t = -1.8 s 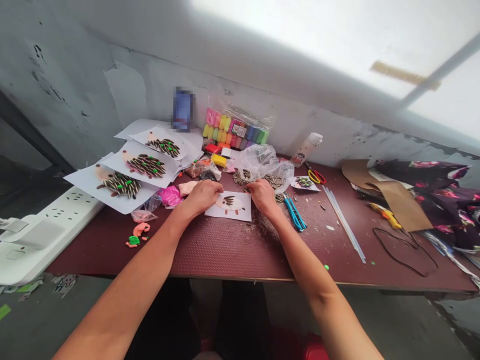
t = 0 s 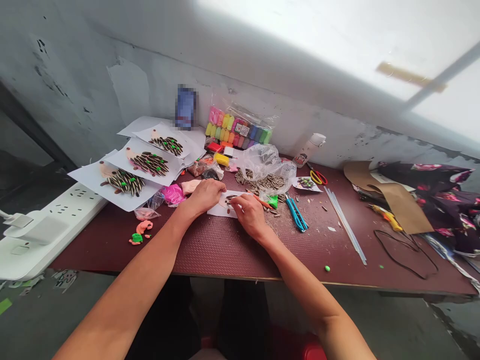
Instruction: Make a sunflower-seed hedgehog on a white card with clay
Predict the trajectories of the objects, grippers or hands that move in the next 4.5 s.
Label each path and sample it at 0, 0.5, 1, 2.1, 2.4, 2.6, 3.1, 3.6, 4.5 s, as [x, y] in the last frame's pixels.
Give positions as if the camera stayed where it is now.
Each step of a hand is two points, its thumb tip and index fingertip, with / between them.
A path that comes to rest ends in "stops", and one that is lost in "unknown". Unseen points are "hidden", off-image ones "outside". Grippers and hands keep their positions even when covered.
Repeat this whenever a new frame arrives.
striped sunflower seed: [229, 202] [229, 201] [239, 199] [238, 199] [237, 196] [240, 197] hidden hidden [233, 192]
left hand: [219, 191]/[225, 192] [219, 191]/[224, 192] [219, 191]/[225, 191] [222, 187]/[228, 189] [235, 196]/[237, 197] [229, 187]/[231, 190] [225, 186]/[228, 190] [224, 184]/[227, 188] [236, 190]/[231, 190]
right hand: [232, 202]/[229, 204] [234, 202]/[229, 206] [241, 199]/[238, 201] [240, 199]/[238, 202] [238, 196]/[236, 199] [241, 198]/[239, 200] [218, 209]/[218, 212] [224, 206]/[224, 210] [234, 194]/[232, 195]

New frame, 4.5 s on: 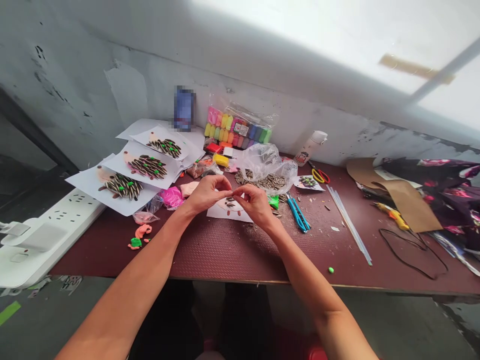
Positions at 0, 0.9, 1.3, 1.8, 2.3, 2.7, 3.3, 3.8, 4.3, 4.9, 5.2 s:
left hand: [235, 192]/[231, 191] [215, 190]/[224, 192] stops
right hand: [234, 195]/[232, 196] [233, 198]/[232, 202] [232, 197]/[231, 202] [231, 198]/[231, 203] [231, 199]/[230, 203] [237, 205]/[236, 208] [237, 204]/[233, 206] [234, 203]/[230, 206] [233, 202]/[230, 208] [254, 193]/[250, 195] [251, 190]/[248, 191]

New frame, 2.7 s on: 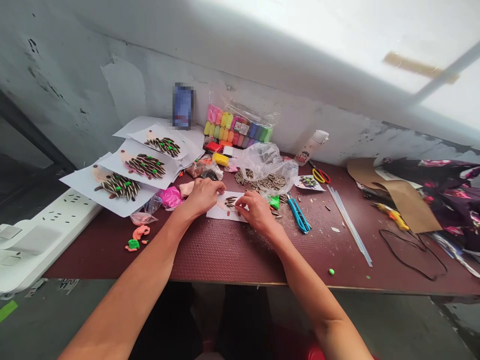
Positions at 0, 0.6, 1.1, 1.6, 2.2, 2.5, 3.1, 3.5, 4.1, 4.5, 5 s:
striped sunflower seed: hidden hidden hidden hidden hidden hidden [250, 179] [233, 201] [231, 206] stops
right hand: [237, 205]/[236, 208] [237, 204]/[233, 207] [234, 204]/[229, 206] [233, 202]/[230, 208] [254, 193]/[251, 195] [251, 190]/[248, 191] [249, 183]/[247, 183] [236, 202]/[232, 203] [232, 205]/[230, 208] stops

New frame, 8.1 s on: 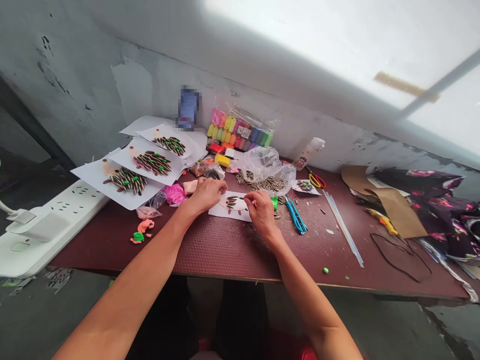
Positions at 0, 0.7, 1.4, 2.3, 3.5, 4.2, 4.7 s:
striped sunflower seed: hidden hidden hidden hidden [242, 180] [240, 201] [237, 201]
right hand: [247, 197]/[243, 201] [245, 197]/[242, 198] [239, 197]/[237, 200] [238, 199]/[237, 201] [245, 182]/[241, 184] [243, 201]/[240, 202] [242, 201]/[238, 202]

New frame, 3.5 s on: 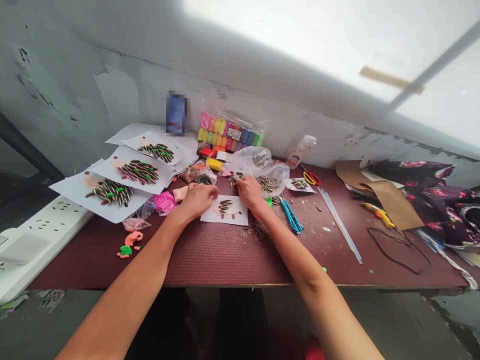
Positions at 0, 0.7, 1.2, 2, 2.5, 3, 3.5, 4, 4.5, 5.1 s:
striped sunflower seed: [235, 183] [233, 205] [231, 204] [230, 204] hidden hidden hidden hidden hidden hidden
striped sunflower seed: hidden hidden hidden hidden hidden [237, 184] [239, 188] [237, 202] stops
right hand: [238, 184]/[234, 186] [237, 204]/[234, 206] [235, 204]/[231, 205] [234, 203]/[230, 206] [247, 196]/[242, 197] [238, 185]/[237, 187] [243, 189]/[237, 191] [241, 201]/[237, 202] [241, 203]/[237, 203] [239, 206]/[236, 207]

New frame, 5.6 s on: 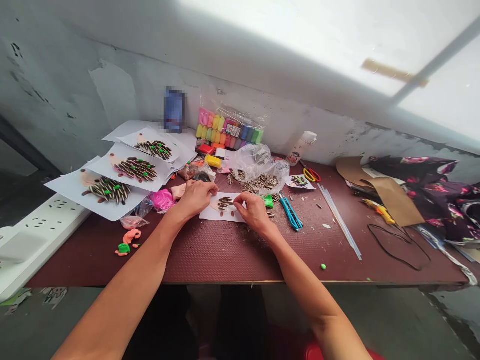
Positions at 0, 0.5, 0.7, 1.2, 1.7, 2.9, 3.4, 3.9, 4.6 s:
striped sunflower seed: hidden hidden hidden hidden hidden [245, 181] [246, 185] [238, 193] [230, 194]
right hand: [236, 203]/[233, 205] [234, 203]/[231, 205] [234, 203]/[232, 206] [234, 203]/[231, 207] [245, 196]/[240, 196] [248, 184]/[242, 181] [246, 187]/[244, 187] [243, 193]/[240, 194] [235, 194]/[230, 194]

